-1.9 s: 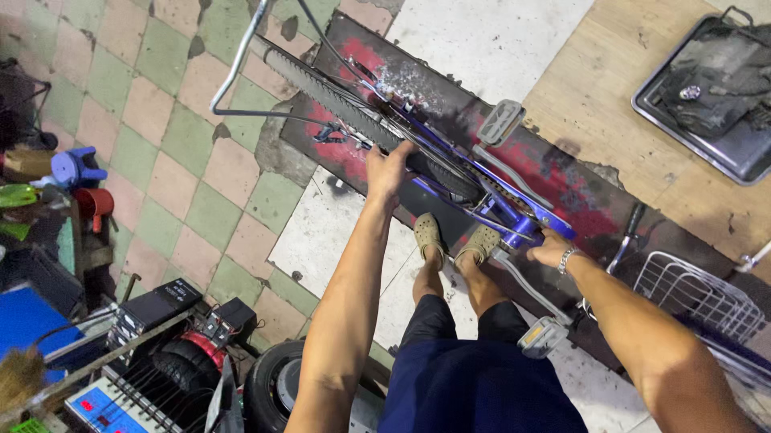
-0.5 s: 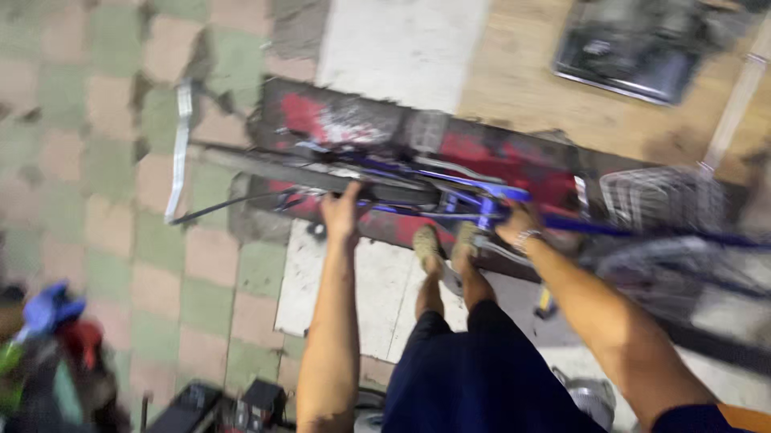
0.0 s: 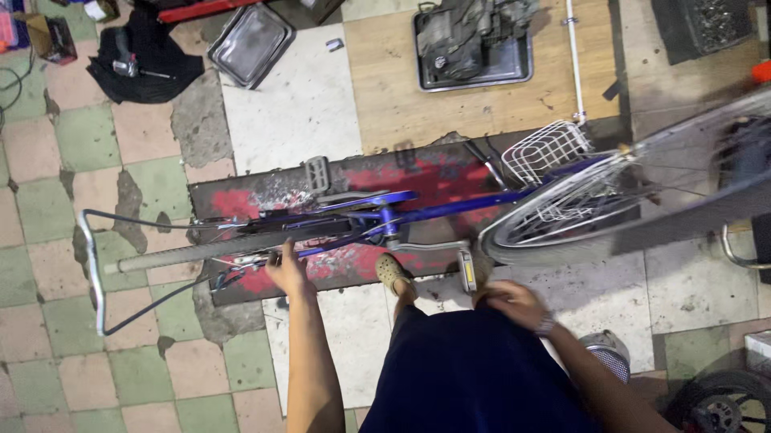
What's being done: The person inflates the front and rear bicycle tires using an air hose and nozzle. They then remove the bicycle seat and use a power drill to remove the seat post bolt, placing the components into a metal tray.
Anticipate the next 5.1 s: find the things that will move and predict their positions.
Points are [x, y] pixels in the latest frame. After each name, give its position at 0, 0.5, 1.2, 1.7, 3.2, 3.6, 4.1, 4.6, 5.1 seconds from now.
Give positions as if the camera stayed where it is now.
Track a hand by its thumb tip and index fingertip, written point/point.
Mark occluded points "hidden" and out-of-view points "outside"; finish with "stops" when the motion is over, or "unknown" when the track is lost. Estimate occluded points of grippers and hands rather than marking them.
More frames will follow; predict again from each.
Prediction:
blue bicycle with wire basket: [388, 220] [477, 229] [470, 255] [462, 245] [482, 278] [504, 318] [394, 185] stops
left hand: [293, 241]/[286, 245] [566, 263]/[553, 235] [502, 218]/[501, 210] [518, 217]/[517, 207] [573, 231]/[553, 210] [566, 287]/[549, 276] [449, 395]/[452, 385] outside outside

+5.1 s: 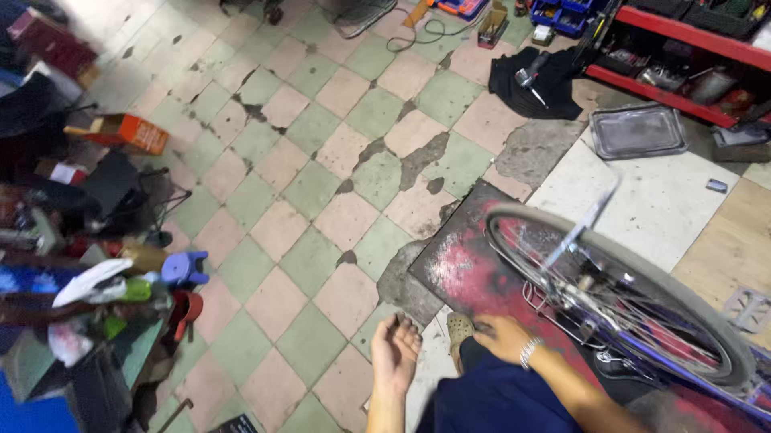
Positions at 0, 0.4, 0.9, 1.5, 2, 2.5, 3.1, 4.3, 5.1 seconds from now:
tire inflator with gauge and blue tube: hidden hidden hidden hidden outside outside [409, 54] [353, 172] [349, 211]
orange air hose: hidden hidden hidden hidden hidden outside outside [501, 143] [479, 77]
left hand: [390, 317]/[399, 315] [375, 184]/[384, 185] outside outside outside outside outside [482, 176]/[484, 173] [455, 141]/[479, 147]
right hand: [475, 327]/[476, 310] [423, 182]/[425, 172] [428, 14]/[430, 12] outside outside outside [417, 47]/[429, 49] [363, 168]/[360, 178] [365, 201]/[369, 206]

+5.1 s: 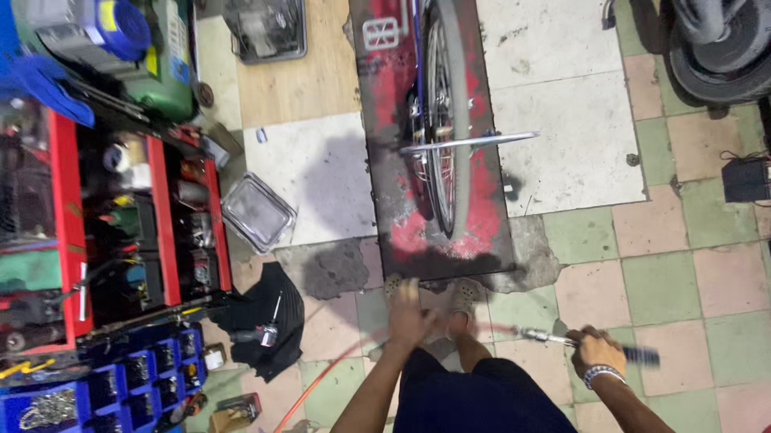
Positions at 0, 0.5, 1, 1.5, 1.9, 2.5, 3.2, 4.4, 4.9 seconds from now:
tire inflator with gauge and blue tube: [608, 350] [589, 271] [618, 321] [544, 278] [481, 277] [450, 250] [444, 245] [460, 240] [466, 235]
orange air hose: [343, 355] outside [507, 397] [385, 357] [386, 337] [417, 293] [419, 286] [421, 268] [426, 271]
left hand: [440, 312]/[422, 285] [560, 347]/[539, 320] [555, 249]/[564, 206] [412, 276]/[402, 253] [421, 237]/[419, 233] [452, 203]/[450, 208] [451, 209]/[451, 214] [456, 212]/[453, 219] [458, 217]/[457, 215]
right hand: [578, 344]/[572, 336] [580, 311]/[598, 287] [593, 347]/[572, 333] [542, 305]/[533, 291] [464, 279]/[461, 273] [437, 254]/[439, 245] [437, 252]/[437, 234] [443, 237]/[442, 230] [442, 239]/[445, 240]

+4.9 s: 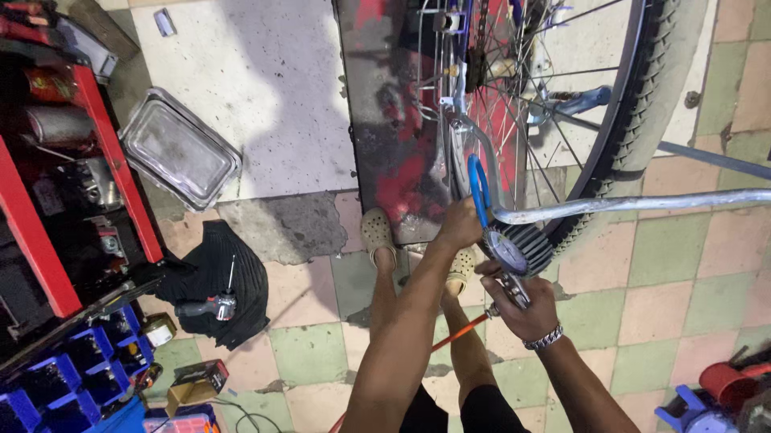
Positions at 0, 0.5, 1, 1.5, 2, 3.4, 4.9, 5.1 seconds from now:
tire inflator with gauge and blue tube: [511, 259] [500, 249] [496, 249] [493, 249] [512, 246] [488, 331] hidden hidden
orange air hose: [458, 333] [463, 348] [465, 348] [466, 351] [453, 336] [382, 390] hidden hidden
left hand: [489, 213]/[487, 208] [487, 222]/[483, 211] [474, 201]/[476, 209] [472, 197]/[474, 204] [482, 214]/[477, 207] [474, 236]/[478, 244] outside outside
right hand: [484, 280]/[487, 279] [485, 275]/[495, 282] [485, 275]/[497, 285] [485, 276]/[497, 286] [483, 281]/[487, 272] [483, 355]/[485, 337] unknown

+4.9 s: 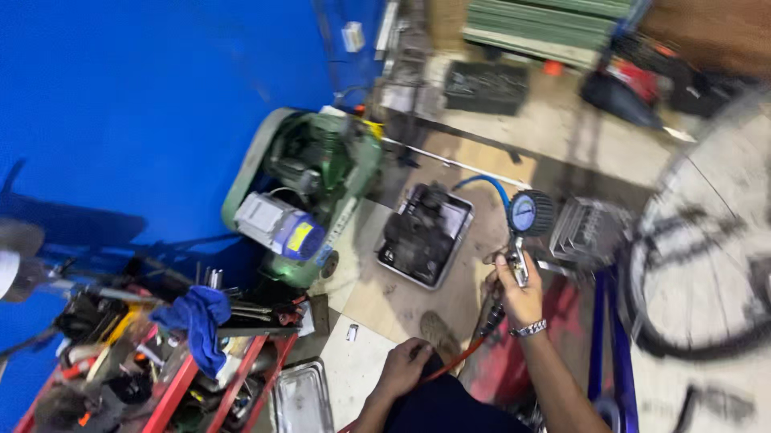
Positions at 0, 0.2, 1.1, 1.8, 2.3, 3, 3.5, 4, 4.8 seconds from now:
tire inflator with gauge and blue tube: [525, 229] [465, 157] [405, 78] [438, 176] [506, 165] [519, 156] [563, 138] [555, 138] outside
orange air hose: [452, 363] [420, 320] [490, 216] [464, 171] [475, 201] [510, 181] [511, 187] [537, 192] [637, 51]
left hand: [426, 346]/[424, 345] [395, 300]/[393, 301] [408, 297]/[403, 304] [535, 105]/[534, 111] [605, 77]/[605, 81] [663, 93]/[663, 96] [672, 75]/[675, 79] [675, 77]/[680, 76] [686, 71]/[679, 84]
right hand: [496, 257]/[495, 255] [453, 193]/[453, 194] [438, 104]/[436, 107] [449, 175]/[444, 178] [524, 159]/[517, 162] [539, 152]/[526, 153] [580, 133]/[564, 132] [571, 130]/[554, 131] outside/[623, 5]

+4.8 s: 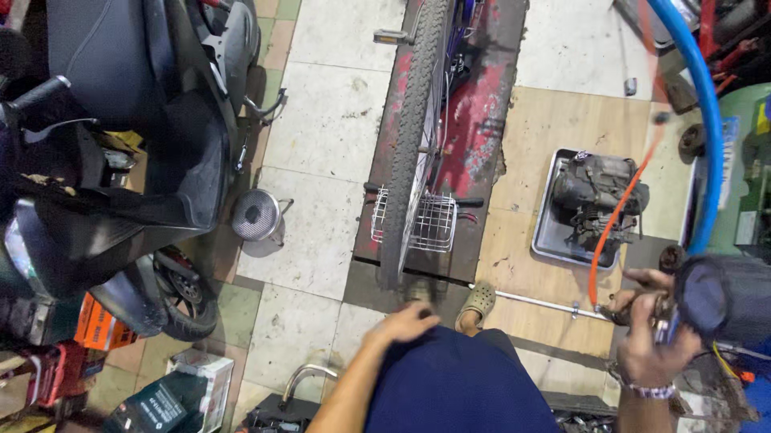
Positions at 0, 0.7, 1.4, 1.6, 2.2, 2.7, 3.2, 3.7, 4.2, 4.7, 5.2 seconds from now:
tire inflator with gauge and blue tube: [699, 301] [489, 391] [378, 285] [358, 295] [371, 305] [365, 301] [376, 303] [372, 302] [368, 305] [398, 336] [381, 313]
orange air hose: [617, 210] [426, 309] [398, 146] [430, 147] [432, 157] [444, 174] [411, 177] [413, 207] [417, 283] [414, 278] [390, 190]
left hand: [433, 322]/[429, 316] [373, 218]/[389, 219] [402, 206]/[392, 216] [404, 216]/[397, 230] [399, 232]/[402, 246] [395, 237]/[403, 242] [401, 233]/[404, 243] [397, 223]/[401, 228] [319, 230]/[307, 205] [329, 228]/[336, 214] [347, 219]/[352, 215]
right hand: [646, 298]/[650, 286] [451, 360]/[473, 336] [373, 300]/[374, 276] [366, 307]/[368, 284] [378, 317]/[381, 295] [372, 314]/[375, 293] [380, 318]/[385, 296] [377, 318]/[384, 296] [376, 323]/[376, 297] [391, 341]/[394, 318] [363, 310]/[371, 284]

